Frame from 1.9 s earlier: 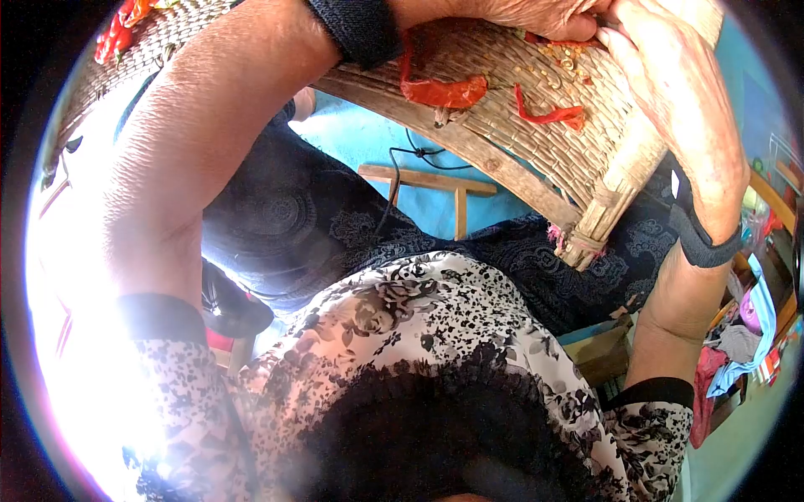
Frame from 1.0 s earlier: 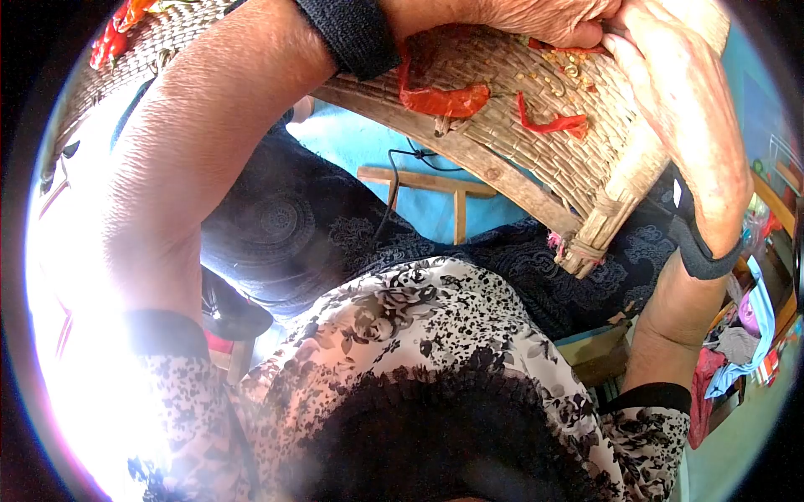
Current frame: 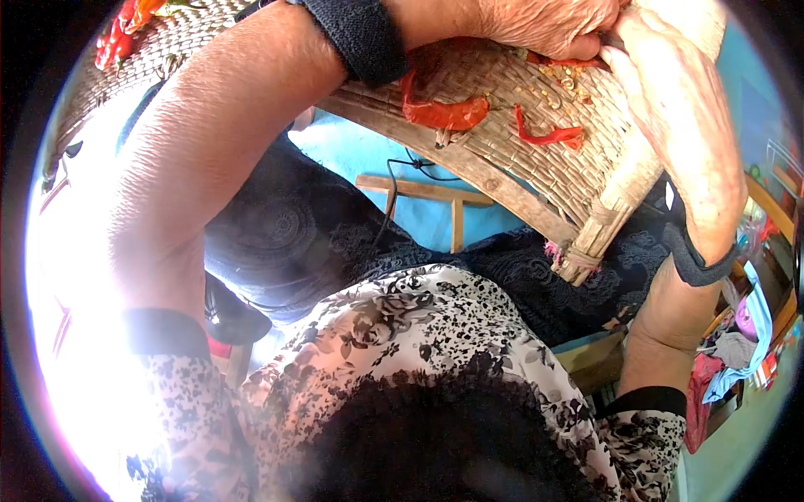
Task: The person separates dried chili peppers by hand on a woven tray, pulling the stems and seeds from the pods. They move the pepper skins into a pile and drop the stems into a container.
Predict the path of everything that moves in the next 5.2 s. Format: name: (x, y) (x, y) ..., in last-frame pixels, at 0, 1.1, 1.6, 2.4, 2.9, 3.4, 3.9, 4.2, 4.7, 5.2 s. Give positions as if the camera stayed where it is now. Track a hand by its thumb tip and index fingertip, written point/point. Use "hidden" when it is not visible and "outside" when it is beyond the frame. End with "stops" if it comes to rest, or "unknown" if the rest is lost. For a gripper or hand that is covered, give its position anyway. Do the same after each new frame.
thin curved red chili scrap: (548, 136) (548, 136) (548, 136) (548, 136) (548, 136) (535, 114) hidden hidden hidden hidden
wide torn red chili skin: (445, 114) (445, 114) (445, 114) (445, 114) (456, 96) (471, 62) outside outside (744, 70) hidden
long dark red chili pod: (563, 61) (563, 61) (570, 44) outside outside stops
broad split red chili pod: (609, 38) outside outside stops
left hand: (585, 38)/(554, 9) outside (546, 28)/(549, 9) outside (461, 121)/(455, 70) (457, 69)/(471, 48) outside unknown
right hand: (627, 53)/(651, 71) (628, 26)/(638, 29) (637, 52)/(653, 47) (643, 27)/(650, 21) unknown

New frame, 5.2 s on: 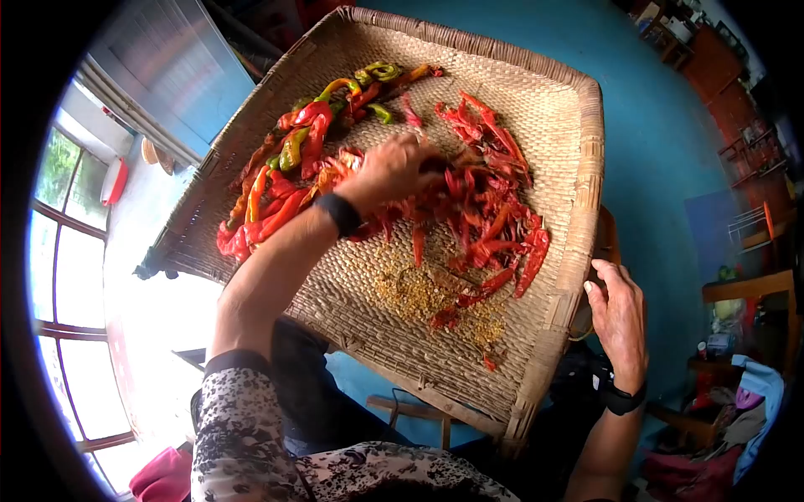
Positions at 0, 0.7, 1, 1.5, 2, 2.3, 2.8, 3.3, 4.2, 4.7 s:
heap of dried red chilies: (459, 195) (472, 247) (460, 265) (428, 286) (422, 297) (417, 277) stops
orange-red dried chili: hidden hidden hidden (476, 317) (486, 321) (494, 309) (627, 257) hidden hidden hidden
slender orange dried chili: hidden hidden hidden (513, 273) (513, 273) (513, 273) (513, 273) (513, 273) (532, 249) (591, 235)
left hand: (441, 176)/(437, 152) (513, 131)/(491, 101) (530, 220)/(522, 187) (415, 232)/(421, 214) (478, 273)/(471, 251) (474, 304)/(480, 286) (478, 284)/(481, 271) (476, 286)/(476, 273) (474, 258)/(461, 243) (476, 253)/(477, 240)
right hand: (591, 283)/(597, 260) (588, 290)/(593, 264) (588, 285)/(592, 269) (505, 321)/(508, 294) (489, 333)/(506, 317) (487, 329)/(513, 329) (607, 264)/(598, 271) (534, 282)/(542, 267) (544, 262)/(545, 263) (595, 256)/(593, 252)

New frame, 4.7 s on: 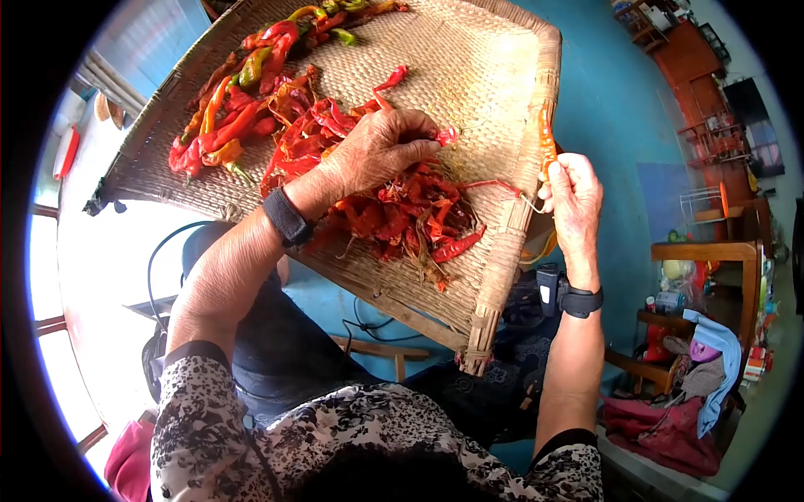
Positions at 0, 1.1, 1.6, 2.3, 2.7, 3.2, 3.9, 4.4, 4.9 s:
thin crimson dried chili: (446, 136) (585, 151) hidden hidden hidden hidden hidden hidden hidden
long red dried chili: (487, 184) (487, 184) (468, 186) hidden hidden hidden hidden hidden hidden
small dark red dried chili: hidden (439, 140) (431, 133) (439, 133) (476, 156) hidden hidden hidden hidden
curved red chili with stem: hidden hidden hidden hidden hidden hidden (435, 213) (569, 138) hidden
bright red dried chili: (392, 79) (392, 79) (392, 79) (392, 79) (392, 79) (392, 79) (403, 71) (412, 107) (469, 203)
left hand: (434, 145)/(435, 136) (444, 147)/(445, 145) (441, 134)/(440, 135) (446, 130)/(447, 131) (454, 148)/(457, 143) (441, 241)/(441, 231) (419, 102)/(419, 87) (404, 106)/(408, 99) (461, 193)/(470, 185)
right hand: (550, 160)/(548, 159) (579, 169)/(587, 165) (491, 185)/(491, 181) (563, 169)/(572, 155) (485, 185)/(498, 195) (535, 188)/(539, 173) (472, 223)/(478, 222) (583, 169)/(583, 171) (470, 210)/(478, 195)

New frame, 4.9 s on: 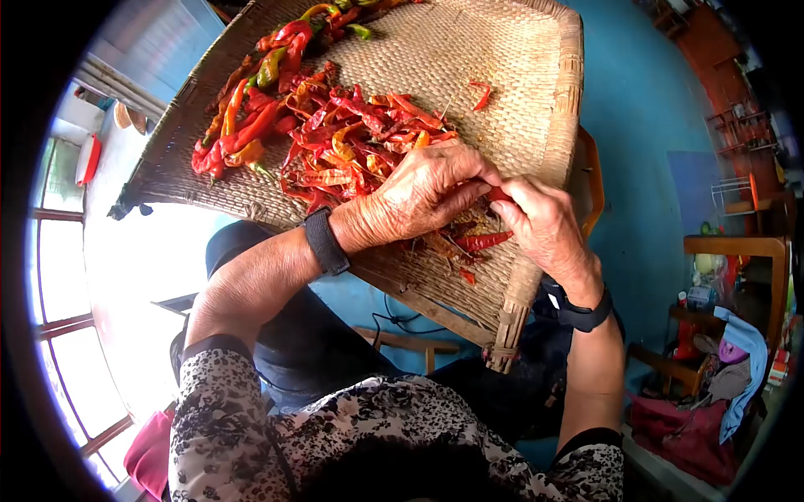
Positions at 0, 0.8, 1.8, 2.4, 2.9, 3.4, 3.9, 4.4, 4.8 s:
tapered red dried chili: hidden hidden (495, 163) (589, 129) hidden hidden hidden hidden hidden
small red chili with stem: hidden hidden hidden hidden (478, 188) (529, 208) (601, 191) hidden hidden
left hand: (485, 186)/(494, 177) (485, 209)/(483, 194) (484, 158)/(491, 153) (458, 145)/(457, 139) (458, 189)/(456, 173) (472, 173)/(465, 163) (432, 182)/(444, 169) (434, 157)/(441, 146) (442, 160)/(439, 151)
right hand: (496, 203)/(503, 187) (490, 206)/(507, 192) (500, 184)/(510, 158) (596, 151)/(586, 147) (498, 187)/(504, 152) (537, 165)/(537, 163) (651, 143)/(654, 141) (486, 193)/(473, 171) (508, 168)/(498, 158)

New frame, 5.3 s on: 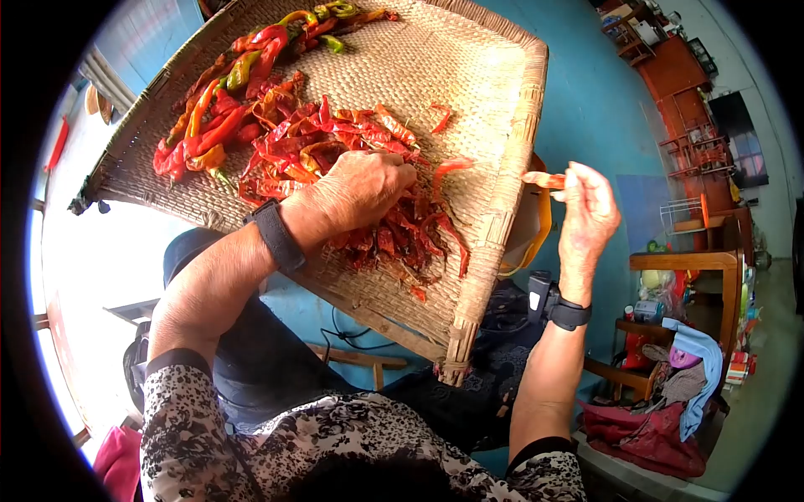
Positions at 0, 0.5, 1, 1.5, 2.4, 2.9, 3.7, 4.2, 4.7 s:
pale orange dried chili: (544, 179) (513, 204) (564, 185) (620, 193) hidden hidden hidden hidden hidden
short red chili piece: (441, 119) (441, 119) hidden hidden (448, 129) (442, 209) hidden hidden hidden
narrow red dried chili: hidden hidden hidden hidden hidden hidden (439, 230) (546, 150) hidden
orange-red chili skin: hidden hidden hidden hidden hidden hidden hidden (400, 166) (420, 188)
left hand: (399, 187)/(394, 182) (429, 198)/(461, 149) (468, 145)/(462, 134) (434, 134)/(436, 132) (435, 147)/(447, 140) (429, 204)/(440, 192) (379, 189)/(383, 184) (382, 183)/(382, 182) (421, 172)/(428, 164)
right hand: (571, 170)/(570, 160) (538, 191)/(535, 184) (595, 188)/(596, 182) (631, 201)/(631, 195) (550, 194)/(556, 191) (459, 203)/(459, 211) (436, 237)/(443, 219) (553, 164)/(554, 156) (432, 202)/(445, 177)

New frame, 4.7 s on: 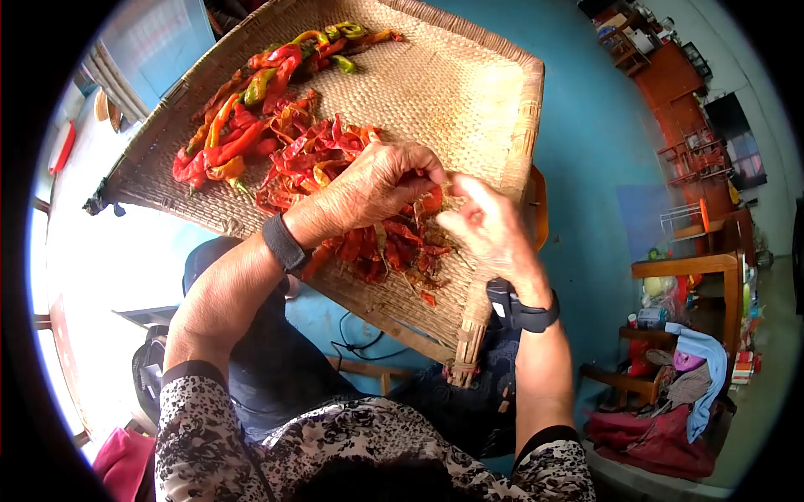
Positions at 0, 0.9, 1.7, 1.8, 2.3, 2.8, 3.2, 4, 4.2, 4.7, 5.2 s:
glossy red dried chili: hidden hidden (426, 164) (431, 168) (552, 153) hidden hidden hidden hidden hidden hidden
thin orange chili scrap: hidden hidden hidden hidden hidden hidden hidden hidden (436, 244) (491, 191) hidden
left hand: (431, 184)/(437, 177) (391, 204)/(395, 202) (431, 180)/(428, 178) (435, 180)/(436, 179) (416, 209)/(421, 194) (405, 216)/(405, 213) (434, 209)/(432, 197) (408, 217)/(411, 214) (407, 205)/(404, 203) (415, 180)/(431, 164) (400, 180)/(408, 174)
right hand: (441, 211)/(451, 189) (460, 215)/(461, 195) (554, 186)/(560, 175) (514, 189)/(521, 171) (524, 174)/(521, 172) (526, 191)/(530, 175) (459, 204)/(467, 211) (448, 240)/(450, 232) (441, 237)/(443, 229) (492, 182)/(492, 174) (540, 181)/(546, 166)

